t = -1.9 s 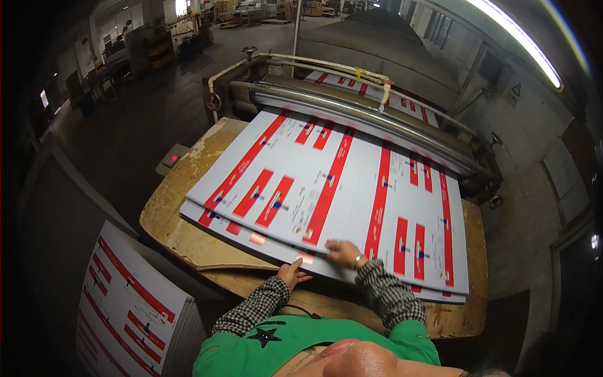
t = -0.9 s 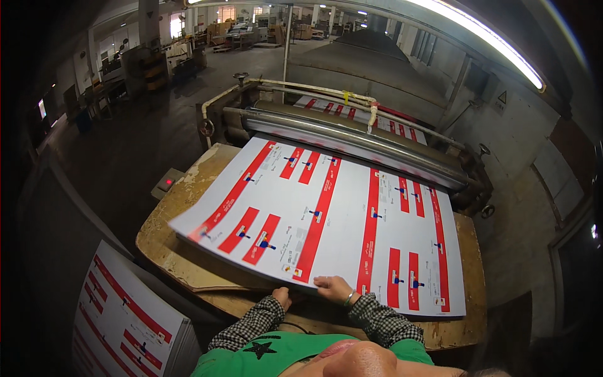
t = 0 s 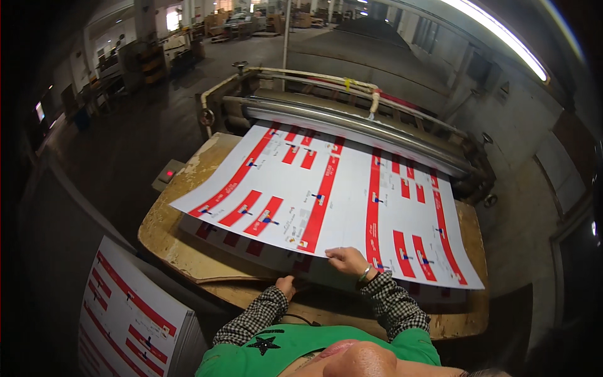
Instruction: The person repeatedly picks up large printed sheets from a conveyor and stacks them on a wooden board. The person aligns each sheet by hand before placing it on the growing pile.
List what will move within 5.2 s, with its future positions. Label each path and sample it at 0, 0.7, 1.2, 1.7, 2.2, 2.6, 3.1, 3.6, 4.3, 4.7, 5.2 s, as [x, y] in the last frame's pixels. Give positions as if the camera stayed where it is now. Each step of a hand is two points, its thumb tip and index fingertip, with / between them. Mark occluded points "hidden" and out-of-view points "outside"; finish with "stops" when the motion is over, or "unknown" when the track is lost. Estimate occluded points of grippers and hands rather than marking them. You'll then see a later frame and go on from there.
red and white printed sheet: [345, 200] [355, 181] [355, 181] hidden hidden hidden hidden hidden hidden hidden hidden
red and white printed sheet: [325, 269] [325, 269] [345, 208] [347, 203] [363, 161] [363, 161] hidden hidden hidden hidden hidden
red and white printed sheet: hidden hidden hidden hidden [348, 219] [352, 204] [362, 178] [362, 178] hidden hidden hidden
red and white printed sheet: hidden hidden hidden hidden hidden hidden [328, 257] [354, 204] [342, 208] [342, 208] hidden
red and white printed sheet: hidden hidden hidden hidden hidden hidden hidden hidden [333, 259] [348, 215] [344, 216]
right hand: [331, 262]/[329, 257] [324, 257]/[330, 248] [336, 262]/[331, 257] [329, 280]/[326, 272] [328, 286]/[324, 268] [333, 278]/[330, 270] [324, 260]/[327, 250] [339, 262]/[336, 257] [319, 281]/[320, 262] [336, 273]/[332, 265] [326, 293]/[324, 283]

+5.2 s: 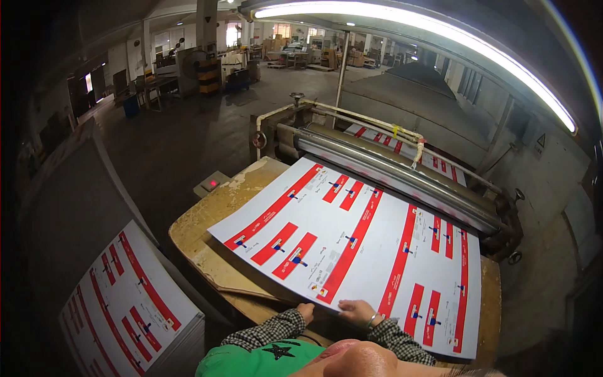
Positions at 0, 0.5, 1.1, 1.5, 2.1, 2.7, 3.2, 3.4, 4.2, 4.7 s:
red and white printed sheet: [375, 242] [392, 200] [392, 200] hidden hidden hidden hidden hidden hidden hidden
red and white printed sheet: hidden [370, 255] [388, 231] [388, 231] [386, 225] [397, 212] [397, 212] hidden hidden hidden
red and white printed sheet: hidden hidden hidden hidden [367, 274] [367, 274] [392, 225] [386, 231] [400, 196] [400, 196]
red and white printed sheet: hidden hidden hidden hidden hidden hidden hidden hidden [374, 246] [375, 232]
left hand: [316, 303]/[319, 304] [322, 296]/[325, 295] [329, 286]/[333, 286] [329, 280]/[334, 282] [313, 293]/[316, 294] [324, 291]/[326, 290] [321, 292]/[323, 291] [315, 294]/[316, 296] [326, 291]/[330, 293] [318, 288]/[323, 288]
right hand: [342, 312]/[342, 303] [337, 310]/[338, 288] [347, 291]/[350, 290] [349, 292]/[352, 276] [361, 278]/[360, 274] [346, 283]/[354, 271] [363, 281]/[358, 276] [352, 296]/[349, 292] [345, 293]/[347, 290] [343, 293]/[342, 287]

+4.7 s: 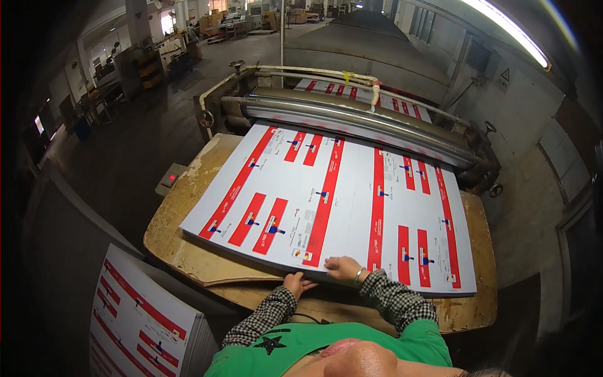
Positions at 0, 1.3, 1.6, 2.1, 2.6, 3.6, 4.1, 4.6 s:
red and white printed sheet: [349, 200] [358, 99] hidden hidden hidden hidden hidden hidden
red and white printed sheet: hidden [347, 197] [361, 173] hidden hidden hidden hidden hidden
red and white printed sheet: hidden [324, 274] [347, 243] [349, 209] [350, 206] [352, 159] hidden hidden
red and white printed sheet: hidden hidden hidden hidden hidden [348, 217] [347, 221] [353, 169]
left hand: [303, 272]/[309, 270] [303, 274]/[308, 278] [309, 281]/[315, 279] [325, 286]/[328, 277] [322, 289]/[322, 278] [326, 292]/[327, 281] [321, 291]/[318, 283] [323, 290]/[327, 282]
right hand: [330, 271]/[328, 265] [330, 258]/[333, 253] [329, 292]/[324, 266] [330, 288]/[327, 265] [339, 270]/[339, 267] [339, 274]/[337, 270] [334, 288]/[333, 281] [332, 291]/[330, 271]

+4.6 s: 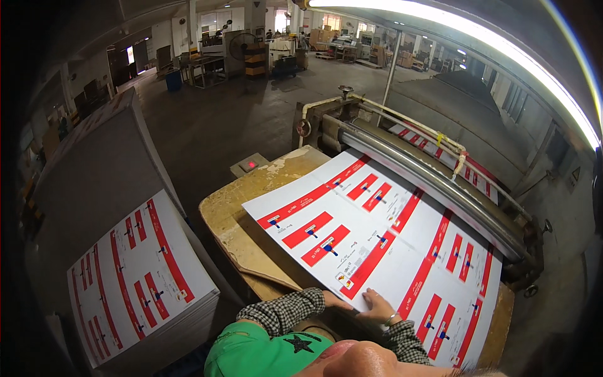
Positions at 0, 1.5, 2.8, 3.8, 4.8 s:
red and white printed sheet: [391, 266] [435, 199] hidden hidden hidden
red and white printed sheet: hidden [411, 241] [447, 157] hidden hidden
red and white printed sheet: hidden hidden [410, 236] [435, 201] hidden
red and white printed sheet: hidden hidden hidden [411, 241] [425, 213]
left hand: [354, 307]/[358, 303] [348, 303]/[344, 298] [344, 307]/[343, 301] [356, 301]/[358, 295] [355, 302]/[361, 290]
right hand: [359, 312]/[366, 294] [381, 290]/[380, 285] [375, 294]/[375, 287] [375, 294]/[376, 289] [357, 308]/[364, 285]

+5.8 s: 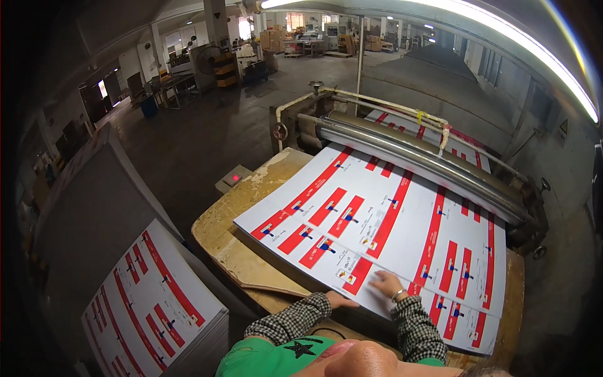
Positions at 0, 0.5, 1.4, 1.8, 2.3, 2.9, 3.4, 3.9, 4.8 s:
red and white printed sheet: [369, 283] [398, 232] [418, 197] hidden hidden hidden hidden hidden hidden
red and white printed sheet: hidden hidden [395, 248] [410, 218] [412, 217] [420, 184] hidden hidden hidden
red and white printed sheet: hidden hidden hidden hidden [375, 278] [404, 225] [402, 224] [413, 190] hidden
red and white printed sheet: hidden hidden hidden hidden hidden hidden [367, 287] [394, 237] [409, 210]
left hand: [357, 305]/[360, 292] [354, 304]/[355, 295] [359, 295]/[362, 285] [357, 289]/[355, 285] [361, 288]/[362, 281] [359, 289]/[357, 287] [359, 292]/[358, 286] [357, 296]/[357, 286] [355, 300]/[358, 286]
right hand: [370, 283]/[376, 275] [374, 286]/[373, 280] [365, 295]/[368, 273] [380, 270]/[379, 265] [383, 264]/[386, 261] [386, 270]/[385, 266] [375, 281]/[377, 276] [368, 295]/[367, 281] [368, 279]/[374, 273]

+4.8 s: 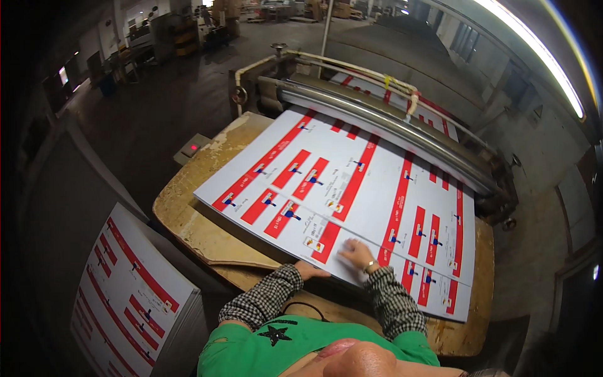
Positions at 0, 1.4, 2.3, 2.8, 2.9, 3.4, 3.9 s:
red and white printed sheet: hidden [358, 233] [379, 186] [389, 150] [389, 150] hidden hidden
red and white printed sheet: hidden hidden [337, 257] [368, 200] [373, 197] [372, 199] [385, 157]
left hand: [328, 275]/[329, 260] [327, 282]/[330, 268] [329, 276]/[330, 262] [325, 276]/[326, 267] [320, 279]/[319, 271] [330, 280]/[330, 269] [329, 276]/[330, 265]
right hand: [339, 252]/[345, 245] [331, 283]/[332, 258] [342, 250]/[346, 242] [342, 258]/[340, 251] [349, 254]/[346, 247] [341, 264]/[341, 256] [335, 273]/[335, 255]

